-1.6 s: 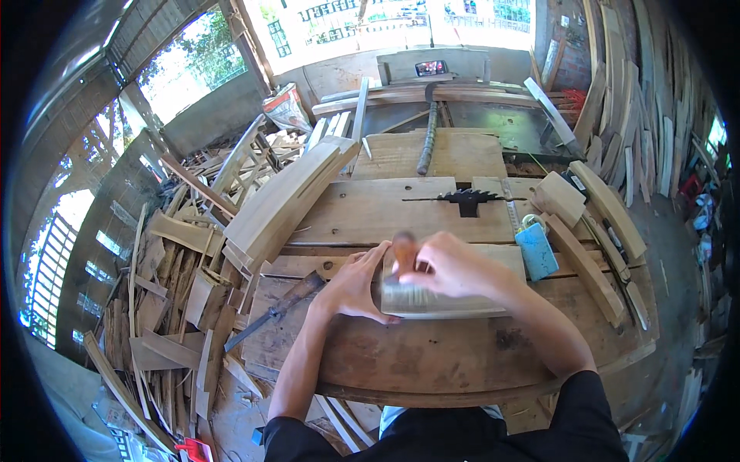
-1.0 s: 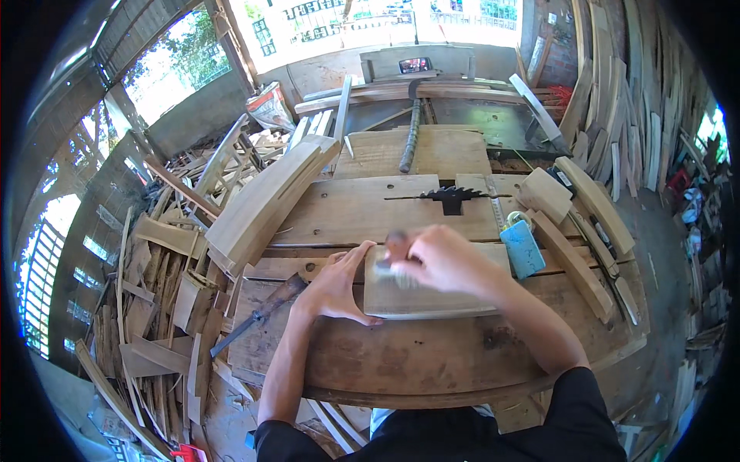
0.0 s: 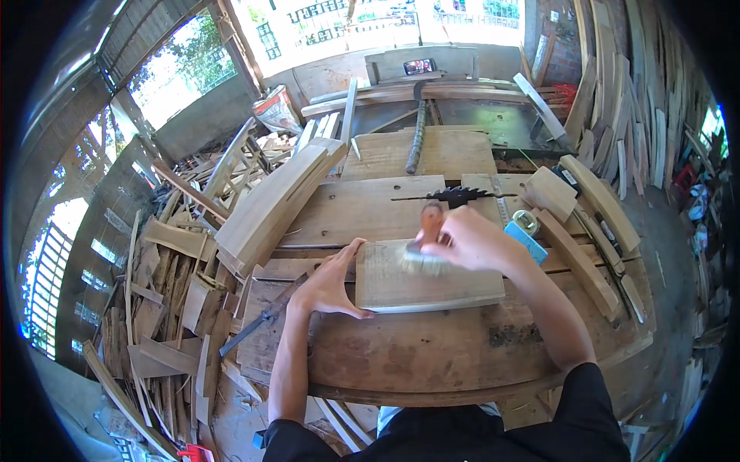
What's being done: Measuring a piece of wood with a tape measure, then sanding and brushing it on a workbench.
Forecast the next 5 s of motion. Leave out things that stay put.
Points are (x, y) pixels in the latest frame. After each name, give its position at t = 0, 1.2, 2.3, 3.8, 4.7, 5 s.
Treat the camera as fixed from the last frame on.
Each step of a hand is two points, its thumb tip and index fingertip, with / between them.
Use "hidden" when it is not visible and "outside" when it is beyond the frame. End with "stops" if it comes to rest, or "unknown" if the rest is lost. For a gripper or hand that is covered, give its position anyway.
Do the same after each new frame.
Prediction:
wooden-handled paintbrush: (428, 240) (462, 235) (473, 268) (420, 292) (399, 277) (401, 247)
right hand: (428, 264)/(424, 256) (466, 245)/(453, 231) (476, 275)/(456, 268) (423, 290)/(413, 283) (404, 285)/(406, 278) (405, 266)/(402, 259)

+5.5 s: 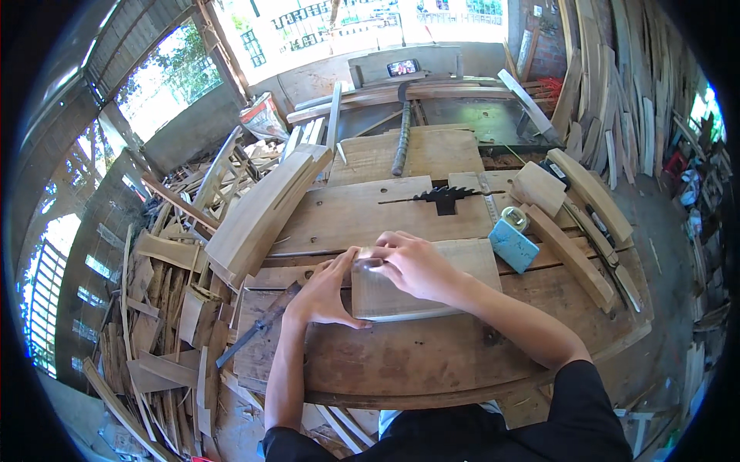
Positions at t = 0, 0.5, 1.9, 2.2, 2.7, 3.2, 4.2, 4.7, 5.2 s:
wooden-handled paintbrush: (370, 260) (372, 269) (419, 257) (422, 287) (433, 282) (432, 258) (448, 276) (458, 266) (452, 272)
right hand: (377, 280)/(369, 272) (379, 288)/(372, 283) (428, 276)/(434, 270) (430, 292)/(435, 284) (443, 280)/(444, 274) (446, 268)/(446, 263) (456, 284)/(455, 278) (465, 275)/(463, 265) (463, 275)/(459, 268)

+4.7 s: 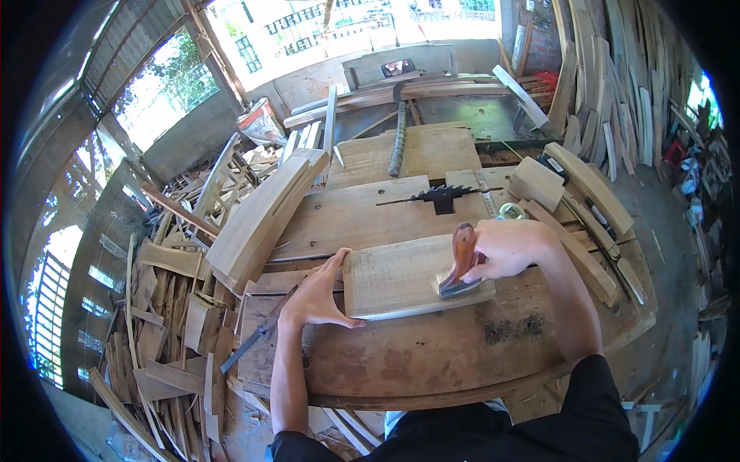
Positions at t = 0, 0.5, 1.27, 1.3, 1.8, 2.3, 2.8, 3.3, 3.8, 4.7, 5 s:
wooden-handled paintbrush: (459, 264) (453, 271) (458, 231) (459, 241) (445, 248) (471, 236) (479, 259) (476, 261) (473, 251) (456, 251) (402, 237)
blue sanding sponge: (515, 236) (515, 236) (515, 236) (515, 236) (515, 236) (515, 236) (515, 236) (515, 236) (527, 234) (535, 240) (535, 240)
left hand: (362, 326)/(346, 248) (363, 326)/(346, 248) (363, 325)/(345, 247) (363, 327)/(345, 247) (440, 287)/(432, 240) (469, 249)/(471, 228) (473, 269)/(483, 253) (471, 271)/(484, 255) (467, 261)/(476, 248) (449, 261)/(458, 247) (408, 257)/(414, 246)
right hand: (466, 273)/(464, 264) (464, 273)/(460, 266) (468, 231)/(468, 224) (467, 241)/(467, 235) (454, 271)/(450, 256) (475, 309)/(475, 227) (475, 312)/(476, 228) (477, 311)/(481, 229) (474, 303)/(489, 216) (475, 311)/(476, 230) unknown

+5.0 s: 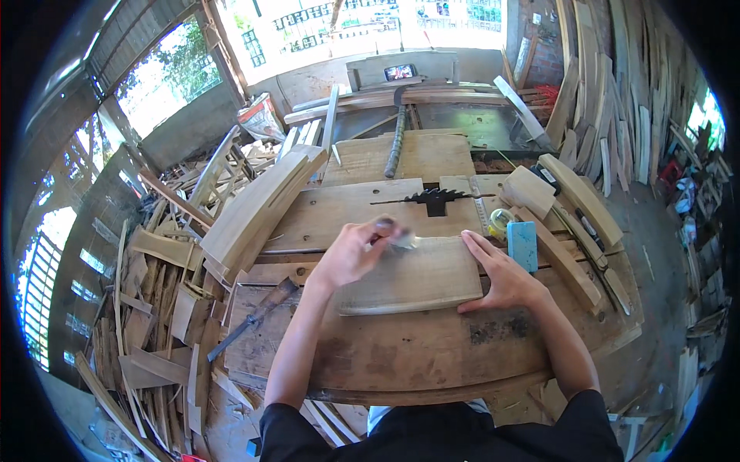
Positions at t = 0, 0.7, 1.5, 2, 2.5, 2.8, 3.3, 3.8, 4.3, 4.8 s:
wooden-handled paintbrush: (394, 234) (394, 275) (355, 249) (361, 274) (354, 247) (364, 273) (407, 286) (424, 280) (469, 277) (476, 276)
left hand: (399, 255)/(406, 244) (389, 282)/(394, 274) (351, 260)/(356, 247) (361, 273)/(366, 261) (351, 250)/(351, 237) (366, 275)/(370, 265) (409, 289)/(414, 275) (423, 280)/(432, 265) (466, 280)/(472, 270) (472, 286)/(481, 275)

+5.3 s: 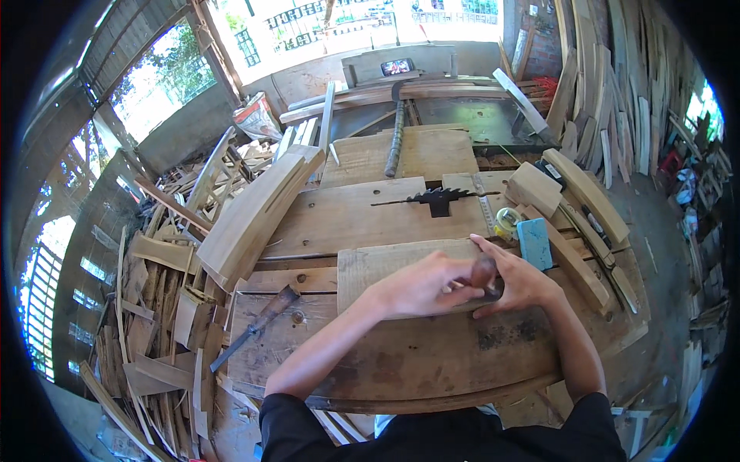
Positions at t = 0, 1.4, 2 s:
wooden-handled paintbrush: (484, 281) (472, 301) (386, 250)
left hand: (475, 290)/(484, 280) (462, 303)/(469, 294) (388, 260)/(394, 249)

